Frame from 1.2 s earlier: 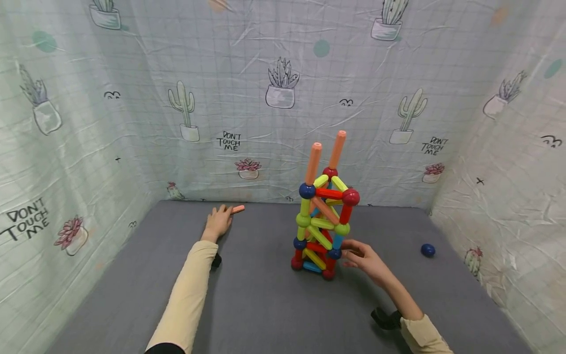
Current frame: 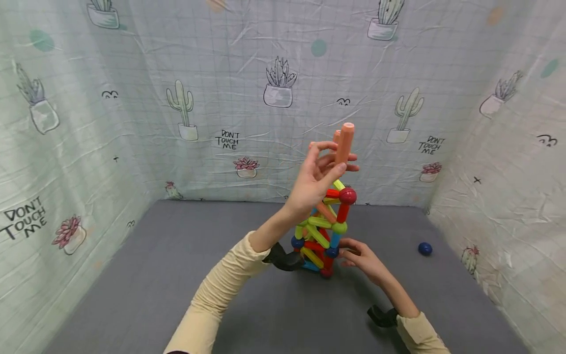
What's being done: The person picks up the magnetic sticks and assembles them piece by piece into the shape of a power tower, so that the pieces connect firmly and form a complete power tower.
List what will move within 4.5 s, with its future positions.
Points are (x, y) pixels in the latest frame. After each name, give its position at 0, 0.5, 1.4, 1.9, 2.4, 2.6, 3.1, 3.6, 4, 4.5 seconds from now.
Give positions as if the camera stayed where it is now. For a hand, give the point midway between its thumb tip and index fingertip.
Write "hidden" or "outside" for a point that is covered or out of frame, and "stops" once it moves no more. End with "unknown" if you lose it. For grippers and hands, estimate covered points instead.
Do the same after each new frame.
orange magnetic stick: (344, 146) (355, 172) (355, 172) (355, 172) (355, 172) (355, 172) (355, 172) (355, 172) (355, 172) hidden
dark blue magnetic ball: (425, 249) (425, 249) hidden hidden (389, 143) (353, 120) (324, 134) (327, 133) stops
left hand: (339, 158) (357, 176) (312, 160) (313, 159) (315, 159) (316, 158) (316, 156) (319, 153) (321, 154) unknown
right hand: (337, 248) (337, 249) (415, 241) (418, 244) (383, 148) (349, 122) (338, 118) (330, 140) (346, 142) unknown

